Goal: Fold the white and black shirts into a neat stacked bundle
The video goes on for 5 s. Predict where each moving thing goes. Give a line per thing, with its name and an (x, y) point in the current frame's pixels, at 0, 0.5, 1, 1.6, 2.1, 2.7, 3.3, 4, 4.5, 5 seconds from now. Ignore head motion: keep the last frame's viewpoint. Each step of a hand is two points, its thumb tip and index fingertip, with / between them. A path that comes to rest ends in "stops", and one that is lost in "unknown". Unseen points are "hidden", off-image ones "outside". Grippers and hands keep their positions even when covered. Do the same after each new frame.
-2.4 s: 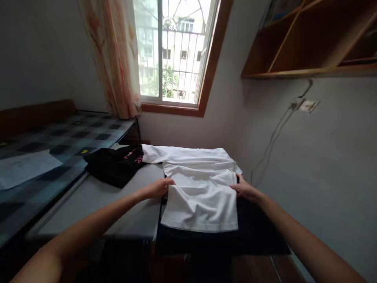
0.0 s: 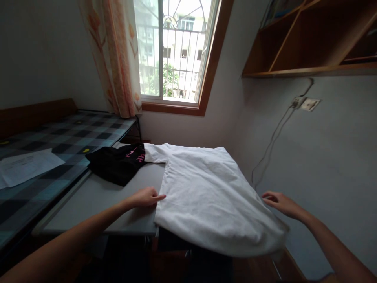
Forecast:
white t-shirt: (209, 197) (208, 193) (203, 193) (199, 190) (199, 187) (202, 181) (199, 178) (200, 185) stops
left hand: (167, 196)/(153, 205) (170, 210)/(172, 214) (156, 230)/(143, 231) (181, 178)/(182, 169) (180, 177)/(182, 170) (180, 177)/(183, 170) stops
right hand: (261, 200)/(260, 201) (216, 179)/(215, 179) (224, 178)/(223, 178) (218, 169)/(220, 164) (216, 159)/(218, 156) (204, 148)/(202, 150) (195, 145)/(195, 146) (214, 158)/(216, 155) (208, 161)/(209, 158) (209, 162)/(209, 159)

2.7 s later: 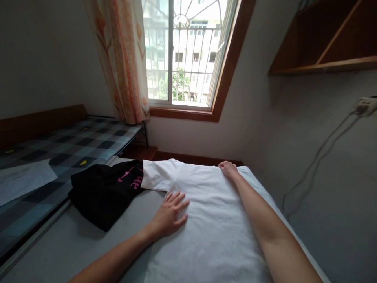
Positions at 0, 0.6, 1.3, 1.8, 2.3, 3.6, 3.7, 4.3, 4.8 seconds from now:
white t-shirt: (219, 224) (215, 220) (216, 230) (213, 231) (213, 232) (216, 235) (216, 235) (216, 235) (212, 248)
black t-shirt with pink lettering: (107, 191) (107, 191) (107, 191) (107, 191) (107, 191) (99, 190) (97, 188) (213, 163) (198, 195)
left hand: (186, 215)/(191, 203) (186, 210)/(188, 202) (185, 211)/(188, 198) (185, 211)/(188, 198) (184, 211)/(188, 198) (129, 176)/(120, 167) (121, 172)/(109, 165) (195, 169)/(190, 143) (177, 192)/(174, 178)
right hand: (219, 166)/(217, 168) (208, 162)/(208, 163) (234, 183)/(236, 177) (226, 187)/(227, 181) (228, 190)/(227, 184) (233, 191)/(234, 186) (233, 191)/(234, 186) (244, 185)/(239, 180) (215, 197)/(219, 184)

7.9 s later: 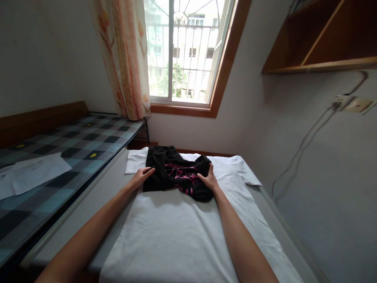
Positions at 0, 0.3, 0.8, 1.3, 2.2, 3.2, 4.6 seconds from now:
black t-shirt with pink lettering: (177, 173) (179, 173) (201, 129) (198, 146) (192, 203) (193, 204) (196, 178)
left hand: (155, 170)/(155, 169) (164, 167)/(159, 153) (146, 112)/(143, 111) (154, 117)/(154, 117) (162, 169)/(160, 171) (149, 178)/(149, 177) (151, 129)/(147, 128)
right hand: (198, 174)/(207, 161) (204, 168)/(206, 152) (258, 97)/(262, 81) unknown

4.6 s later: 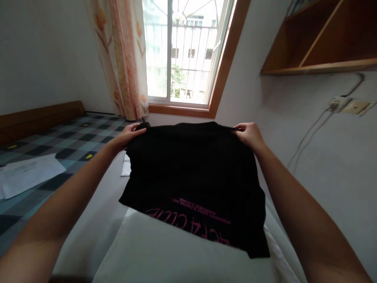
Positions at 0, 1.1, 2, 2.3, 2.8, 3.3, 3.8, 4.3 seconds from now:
black t-shirt with pink lettering: (193, 181) (190, 183) (186, 184) (187, 184) (182, 183) stops
left hand: (148, 130)/(144, 128) (155, 159)/(155, 152) (132, 158)/(127, 159) (130, 156)/(125, 156) (148, 150)/(149, 151) unknown
right hand: (230, 130)/(231, 130) (200, 167)/(202, 162) stops

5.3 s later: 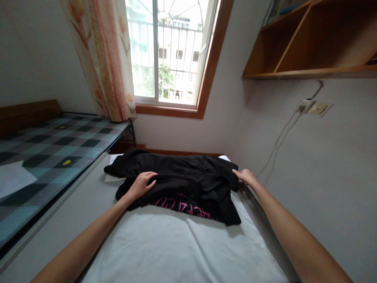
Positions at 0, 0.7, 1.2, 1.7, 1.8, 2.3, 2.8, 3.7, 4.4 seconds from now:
black t-shirt with pink lettering: (178, 186) (180, 184) (180, 184) (180, 184) (180, 185) (182, 184) (183, 183) (182, 228) (181, 228)
left hand: (156, 181)/(159, 176) (156, 181)/(159, 175) (156, 181)/(158, 175) (156, 180)/(158, 175) (156, 180)/(158, 175) (148, 177)/(148, 177) (148, 195)/(141, 191) (76, 279)/(92, 257) (114, 277)/(123, 254)
right hand: (233, 170)/(238, 175) (235, 168)/(241, 169) (237, 157)/(241, 153) unknown

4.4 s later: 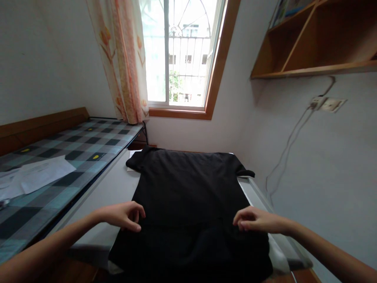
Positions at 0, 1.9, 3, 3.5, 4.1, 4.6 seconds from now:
black t-shirt with pink lettering: (190, 206) (184, 201) stops
right hand: (238, 227)/(236, 230) (205, 171)/(208, 165) (205, 171)/(208, 166) (205, 171)/(207, 166) (206, 168)/(210, 163) (224, 166)/(229, 162)

